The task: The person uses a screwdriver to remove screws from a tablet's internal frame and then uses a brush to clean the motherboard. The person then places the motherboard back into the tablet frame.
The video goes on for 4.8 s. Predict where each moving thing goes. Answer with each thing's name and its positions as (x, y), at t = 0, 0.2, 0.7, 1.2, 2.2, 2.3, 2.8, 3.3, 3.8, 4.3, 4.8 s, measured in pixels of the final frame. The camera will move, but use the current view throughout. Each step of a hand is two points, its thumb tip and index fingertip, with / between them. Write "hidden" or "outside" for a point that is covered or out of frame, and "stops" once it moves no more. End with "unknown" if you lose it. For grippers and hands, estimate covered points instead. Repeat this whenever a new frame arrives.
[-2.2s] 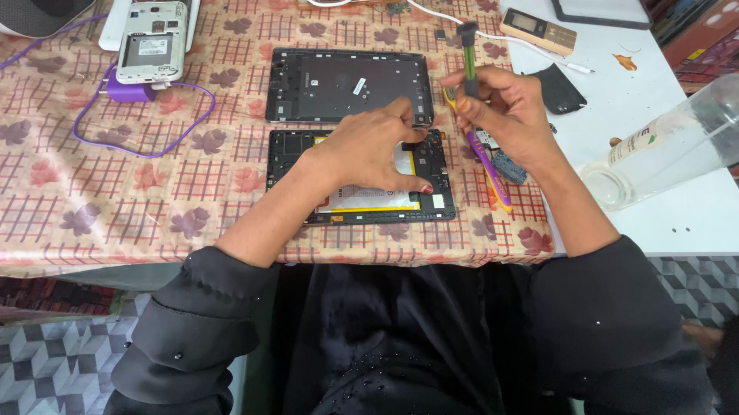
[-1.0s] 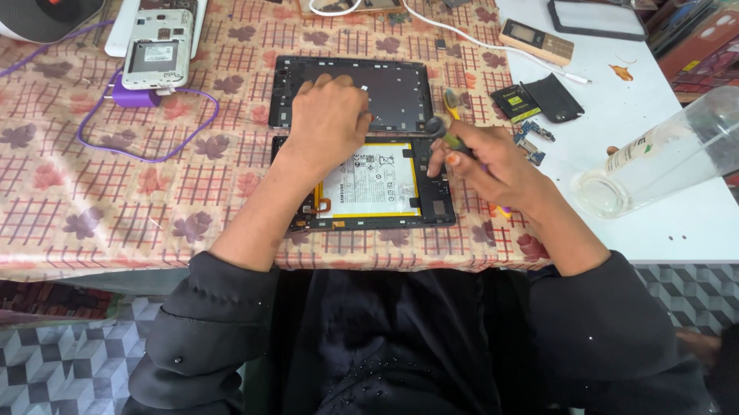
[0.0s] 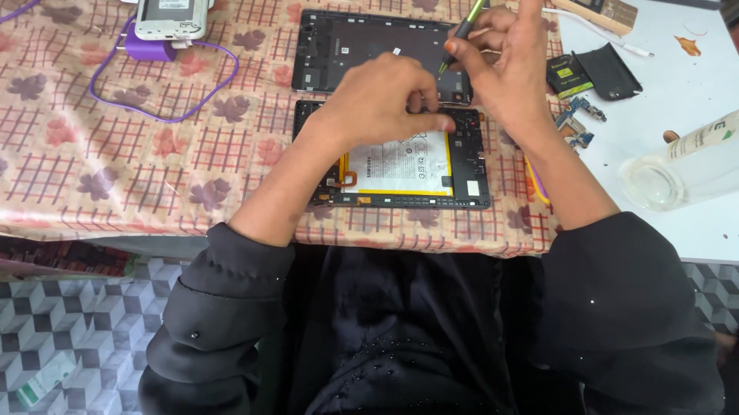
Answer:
green and black precision screwdriver: (463, 31) (466, 27) (459, 29) (474, 26) (511, 53) (510, 52) (506, 57) (509, 54) (513, 53) (503, 56) (494, 55)
left hand: (439, 128)/(420, 115) (416, 67)/(424, 63) (385, 47)/(394, 35) (403, 68)/(404, 62) (439, 155)/(439, 101) (440, 155)/(440, 99) (442, 128)/(444, 119) (442, 124)/(444, 119) (442, 127)/(445, 118) (426, 121)/(437, 116) (426, 115)/(432, 113)
right hand: (450, 33)/outside (454, 36)/outside (445, 49)/outside (464, 43)/outside (491, 68)/(558, 14) (491, 69)/(558, 13) (492, 66)/(554, 16) (493, 70)/(560, 13) (493, 67)/(567, 11) (482, 71)/(546, 20) (480, 74)/(529, 16)

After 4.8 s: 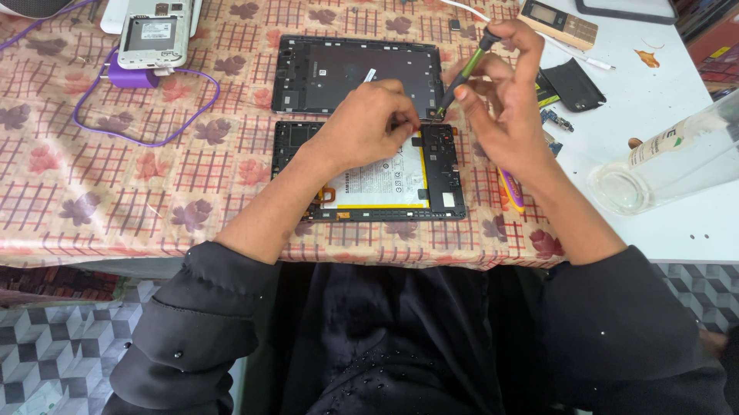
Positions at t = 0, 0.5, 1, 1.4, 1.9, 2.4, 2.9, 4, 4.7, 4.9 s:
green and black precision screwdriver: (468, 71) (476, 71) (470, 65) (465, 64) (465, 66) (444, 67) (443, 69) (486, 86) stops
left hand: (408, 130)/(414, 128) (377, 81)/(379, 79) (370, 90)/(370, 91) (368, 92)/(370, 91) (364, 98)/(370, 95) (366, 95)/(373, 90) (368, 95)/(374, 92) (402, 137)/(419, 144) (406, 137)/(421, 143) (409, 136)/(435, 137)
right hand: (456, 90)/(498, 35) (454, 81)/(509, 20) (449, 76)/(497, 19) (460, 71)/(498, 16) (449, 82)/(494, 25) (441, 80)/(484, 45) (434, 81)/(477, 47) (472, 96)/(535, 52) stops

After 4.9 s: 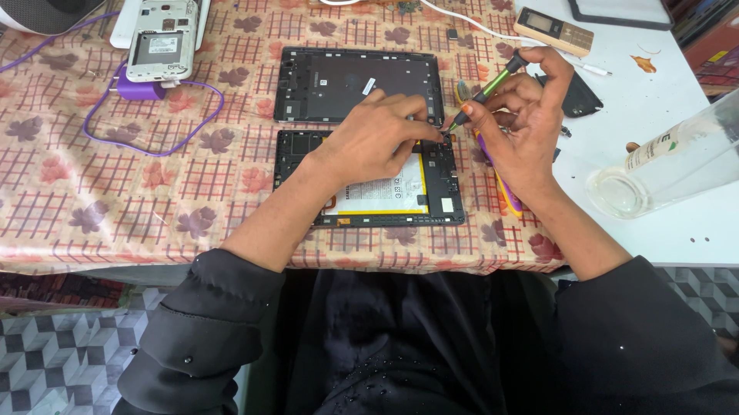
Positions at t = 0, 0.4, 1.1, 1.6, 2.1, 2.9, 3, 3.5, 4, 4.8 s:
green and black precision screwdriver: (484, 93) (483, 93) (485, 97) (486, 98) (487, 101) (485, 104) (484, 104) (485, 108) stops
left hand: (410, 143)/(435, 143) (409, 152)/(428, 151) (426, 155)/(427, 146) (428, 155)/(426, 148) (429, 155)/(428, 148) (429, 156)/(428, 151) (428, 156)/(426, 151) (421, 166)/(416, 154) stops
right hand: (469, 104)/(528, 61) (470, 102)/(529, 57) (472, 108)/(534, 66) (473, 109)/(535, 69) (473, 112)/(534, 71) (470, 116)/(532, 75) (471, 116)/(533, 75) (472, 121)/(533, 80) stops

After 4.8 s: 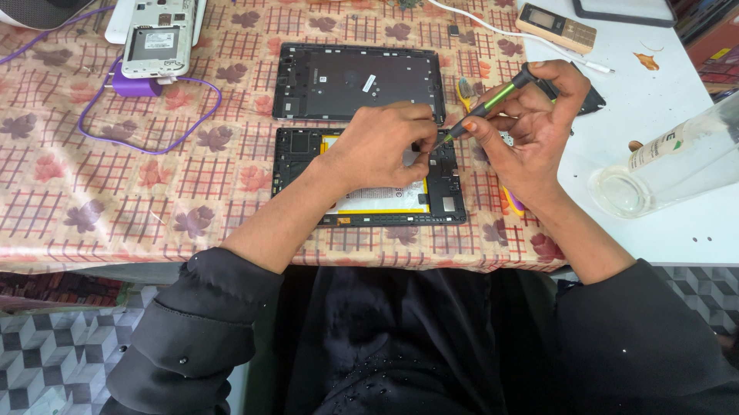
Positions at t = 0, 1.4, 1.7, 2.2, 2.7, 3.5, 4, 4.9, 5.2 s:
green and black precision screwdriver: (486, 107) (481, 91) (467, 87) (478, 84) (480, 83) (478, 94) (477, 92) (470, 87) (458, 76)
left hand: (422, 164)/(415, 155) (413, 153)/(422, 146) (412, 154)/(422, 147) (418, 130)/(423, 126) (399, 81)/(403, 73) (382, 96)/(382, 94) (378, 105)/(375, 102) (357, 112)/(370, 103) (350, 105)/(364, 96)
right hand: (473, 119)/(534, 80) (468, 107)/(520, 62) (447, 107)/(487, 53) (462, 97)/(510, 51) (453, 101)/(508, 51) (449, 103)/(507, 57) (454, 102)/(502, 56) (450, 105)/(498, 58) (450, 101)/(481, 23)

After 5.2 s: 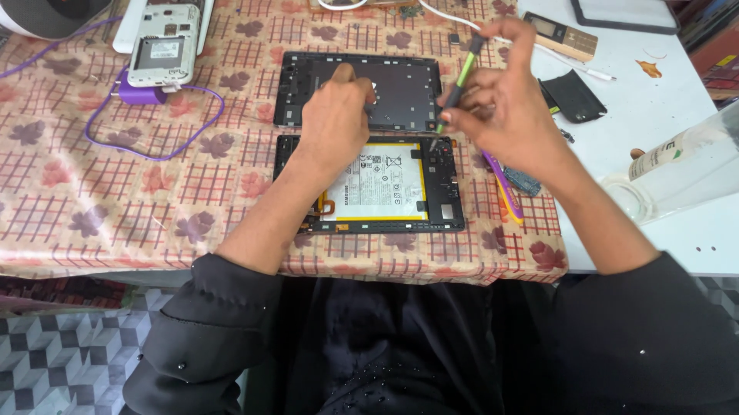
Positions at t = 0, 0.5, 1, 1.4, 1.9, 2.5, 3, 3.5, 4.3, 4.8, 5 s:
green and black precision screwdriver: (460, 83) (401, 60) (401, 59) (499, 89) (494, 126) (494, 127) (496, 127) (494, 127) (498, 128) (485, 133) (485, 128)
left hand: (353, 111)/(367, 103) (350, 105)/(361, 95) (353, 102)/(363, 93) (411, 147)/(420, 131) (418, 180)/(432, 170) (420, 180)/(432, 168) stops
right hand: (452, 108)/(482, 32) (391, 81)/(422, 14) (390, 78)/(427, 5) (484, 104)/(544, 45) (481, 131)/(540, 89) (477, 135)/(535, 88) (481, 135)/(539, 91) (481, 134)/(539, 91) (484, 133)/(541, 91) (470, 155)/(514, 99) (463, 144)/(522, 85)

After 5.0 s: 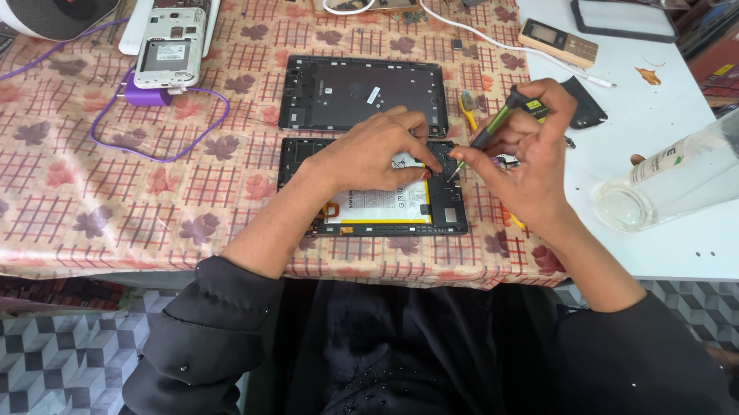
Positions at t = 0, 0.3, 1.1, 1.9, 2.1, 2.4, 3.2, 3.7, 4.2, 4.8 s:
green and black precision screwdriver: (487, 133) (492, 134) (493, 136) (497, 137) (497, 136) (494, 133) (492, 137) (473, 134) (482, 134) (472, 131)
left hand: (426, 182)/(438, 173) (427, 183)/(439, 173) (421, 183)/(447, 181) (423, 184)/(446, 183) (422, 185)/(445, 179) (422, 185)/(444, 174) (424, 186)/(444, 174) (420, 159)/(432, 147) (374, 102)/(379, 99) (367, 133)/(373, 114)
right hand: (464, 148)/(524, 90) (474, 144)/(532, 100) (472, 148)/(532, 103) (475, 148)/(537, 104) (475, 148)/(537, 105) (472, 147)/(534, 103) (472, 149)/(532, 105) (468, 148)/(497, 98) (475, 141)/(517, 96) (457, 145)/(494, 100)

